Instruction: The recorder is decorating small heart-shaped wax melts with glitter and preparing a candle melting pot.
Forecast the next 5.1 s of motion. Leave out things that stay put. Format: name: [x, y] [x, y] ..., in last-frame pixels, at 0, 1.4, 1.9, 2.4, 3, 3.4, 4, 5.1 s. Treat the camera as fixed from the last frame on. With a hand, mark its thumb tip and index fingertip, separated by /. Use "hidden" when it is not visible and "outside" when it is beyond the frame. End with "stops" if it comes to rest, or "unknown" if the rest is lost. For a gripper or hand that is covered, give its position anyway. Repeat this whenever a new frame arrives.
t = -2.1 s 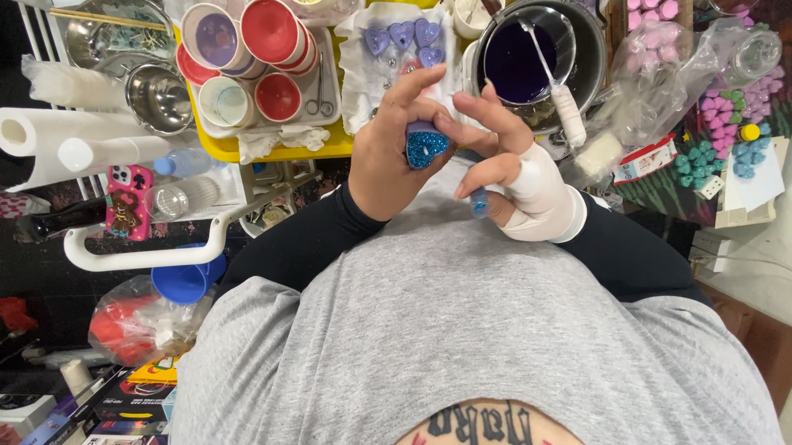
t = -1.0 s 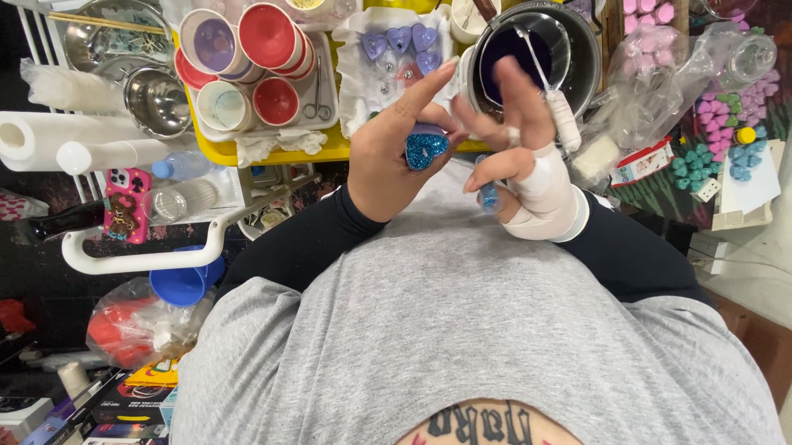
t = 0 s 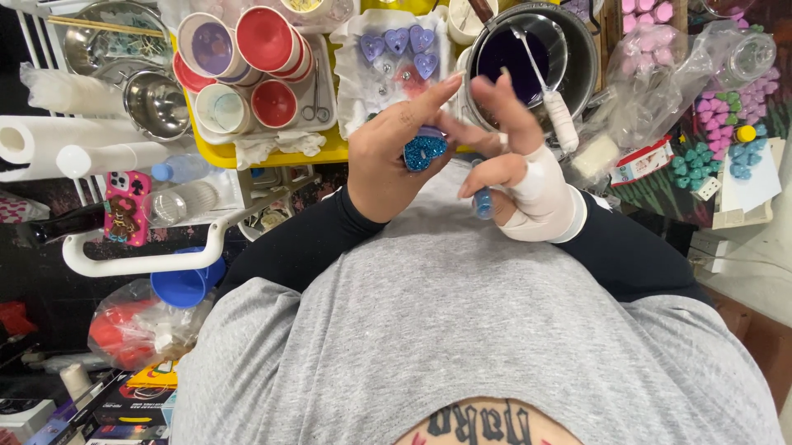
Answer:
blue glitter heart wax melt: [423, 150] [425, 146] [425, 148] [426, 148] [429, 146] [416, 142] [409, 142] [418, 147]
small blue glitter vial: [483, 203] [477, 212] [486, 209] [481, 208] [487, 198] [483, 185] [481, 168] [486, 157]
left hand: [453, 148]/[453, 79] [461, 145]/[429, 49] [462, 144]/[430, 54] [458, 145]/[437, 75] [463, 152]/[438, 61] [438, 155]/[398, 28] [429, 158]/[391, 36] [438, 168]/[413, 54]
right hand: [477, 177]/[467, 191] [472, 203]/[460, 203] [469, 192]/[470, 200] [475, 193]/[467, 200] [482, 174]/[471, 189] [465, 195]/[467, 187] [469, 185]/[462, 176] [474, 177]/[470, 170]

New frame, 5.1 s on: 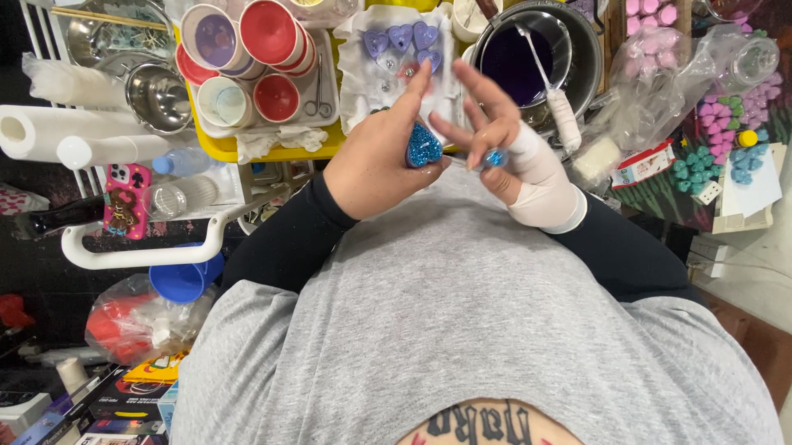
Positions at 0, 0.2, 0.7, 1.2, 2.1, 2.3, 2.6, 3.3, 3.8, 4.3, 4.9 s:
blue glitter heart wax melt: [423, 146] [424, 129] [446, 111] [449, 122] [439, 128] [440, 127] [438, 129] [434, 125] [435, 124] [433, 129] [428, 125]
small blue glitter vial: [493, 158] [525, 140] [554, 133] [507, 164] [489, 165] [484, 168] [494, 163] [491, 167] [477, 164] [487, 143] [487, 126]
left hand: [443, 168]/[420, 53] [463, 147]/[455, 87] [458, 135]/[458, 73] [475, 133]/[444, 97] [463, 125]/[424, 110] [462, 124]/[422, 111] [458, 123]/[422, 114] [442, 122]/[423, 112] [446, 120]/[426, 110] [452, 138]/[421, 113] [432, 148]/[442, 82]
right hand: [480, 178]/[476, 171] [509, 155]/[501, 143] [540, 151]/[533, 142] [492, 177]/[485, 162] [477, 170]/[473, 161] [473, 175]/[468, 166] [479, 166]/[476, 155] [477, 168]/[475, 163] [465, 172]/[464, 166] [477, 158]/[469, 146] [493, 131]/[475, 128]

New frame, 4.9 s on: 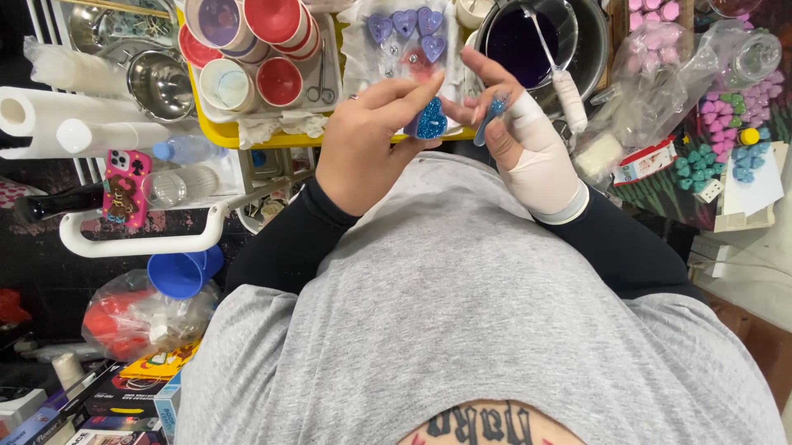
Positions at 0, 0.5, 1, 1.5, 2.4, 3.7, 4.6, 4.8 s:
blue glitter heart wax melt: [428, 120] [426, 116] [429, 116] [426, 105] [430, 113] [424, 113] [442, 110] [438, 110]
small blue glitter vial: [489, 121] [481, 131] [484, 128] [494, 128] [493, 135] [499, 152] [527, 136] [535, 135]
left hand: [433, 143]/[443, 75] [426, 135]/[443, 67] [428, 137]/[445, 68] [435, 124]/[433, 72] [432, 115]/[424, 92] [455, 114]/[418, 90] [474, 135]/[450, 84] [467, 137]/[433, 79]
right hand: [495, 126]/[477, 123] [489, 137]/[470, 136] [482, 141]/[469, 130] [494, 147]/[482, 139] [489, 150]/[479, 145] [481, 164]/[476, 154] [517, 148]/[502, 137] [522, 149]/[513, 137]

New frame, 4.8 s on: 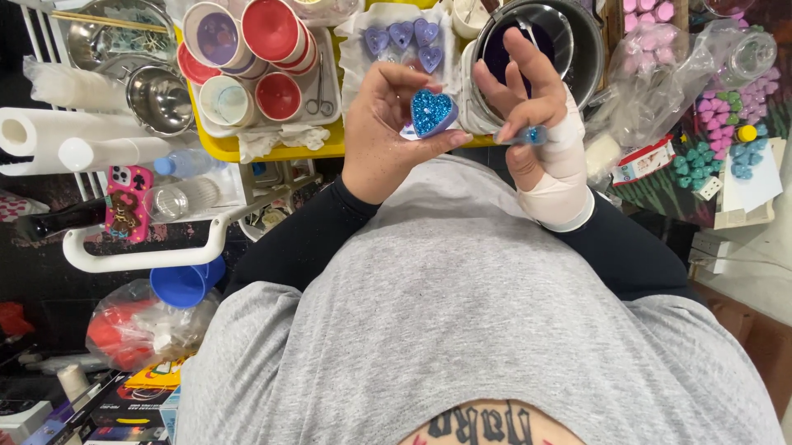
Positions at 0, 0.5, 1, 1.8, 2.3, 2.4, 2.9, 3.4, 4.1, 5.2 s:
blue glitter heart wax melt: [432, 112] [425, 118] [452, 113] [436, 122] [420, 133] [420, 132] [428, 125] [435, 122] [440, 113] [433, 130]
small blue glitter vial: [527, 135] [499, 177] [497, 167] [500, 167] [485, 183] [491, 181] [475, 191] [472, 190] [479, 168] [527, 147]
left hand: [461, 139]/[426, 83] [457, 130]/[409, 98] [453, 109]/[415, 107] [463, 117]/[450, 76] [446, 108]/[418, 104] [448, 104]/[417, 101] [443, 99]/[419, 96] [436, 107]/[424, 94] [436, 115]/[437, 89] [458, 146]/[446, 118]
right hand: [514, 149]/[505, 138] [474, 182]/[477, 173] [476, 181]/[474, 172] [482, 179]/[479, 173] [465, 183]/[468, 182] [472, 185]/[474, 181] [458, 195]/[460, 190] [461, 198]/[459, 195] [470, 186]/[460, 182] [517, 163]/[506, 153]

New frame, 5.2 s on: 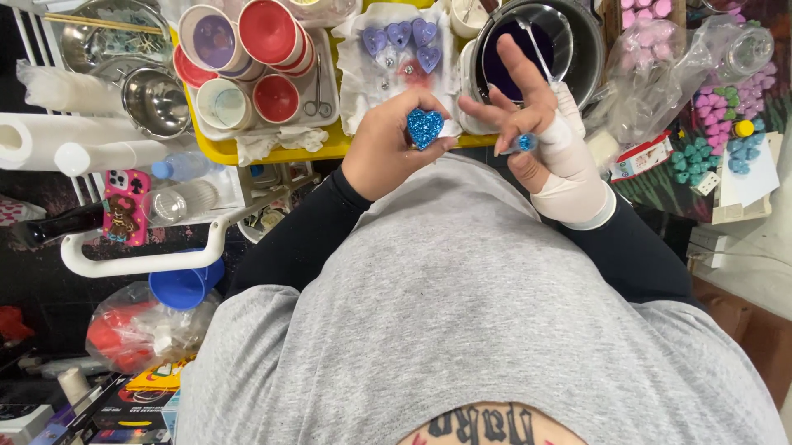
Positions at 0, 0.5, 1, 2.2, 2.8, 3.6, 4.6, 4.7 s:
small blue glitter vial: [521, 143] [550, 140] [560, 144] [549, 131] [512, 148] [507, 155] [499, 137] [501, 134]
left hand: [453, 144]/[440, 116] [435, 148]/[411, 113] [420, 151]/[404, 119] [385, 130]/[374, 123] [307, 108]/[310, 106] [336, 97]/[335, 98] [342, 104]/[341, 99] [349, 103]/[348, 95]
right hand: [511, 160]/[500, 150] [530, 157]/[527, 146] [541, 159]/[535, 147] [535, 146]/[531, 144] [498, 163]/[491, 151] [497, 169]/[489, 162] [496, 151]/[484, 141] [499, 147]/[488, 137]

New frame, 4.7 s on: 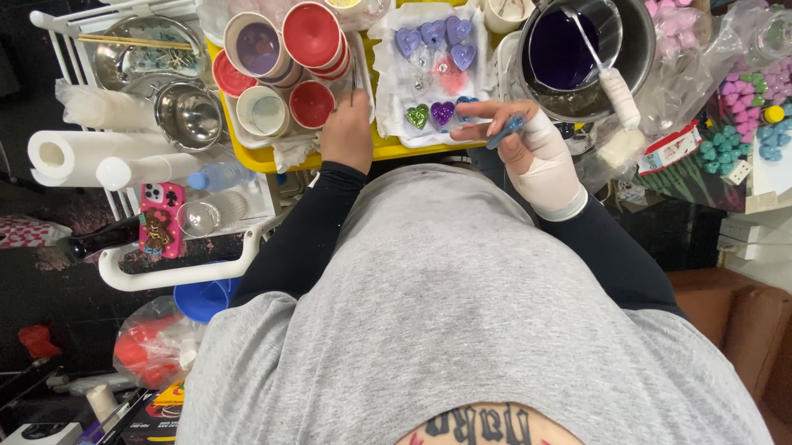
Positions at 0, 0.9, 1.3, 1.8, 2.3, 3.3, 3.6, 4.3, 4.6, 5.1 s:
small blue glitter vial: [506, 130] hidden hidden [561, 132] [568, 119] [634, 7] hidden hidden hidden hidden
left hand: [363, 109]/[361, 102] [470, 158]/[475, 140] [468, 171]/[471, 133] [413, 143]/[417, 126] [439, 143]/[440, 127] [412, 118]/[413, 103] [358, 138]/[360, 131] [344, 141]/[345, 133] stops
right hand: [505, 142]/[494, 134] [473, 156]/[450, 130] [489, 145]/[475, 162] [582, 119]/[566, 148] [596, 83]/[569, 147] [625, 18]/[616, 28] outside outside outside outside

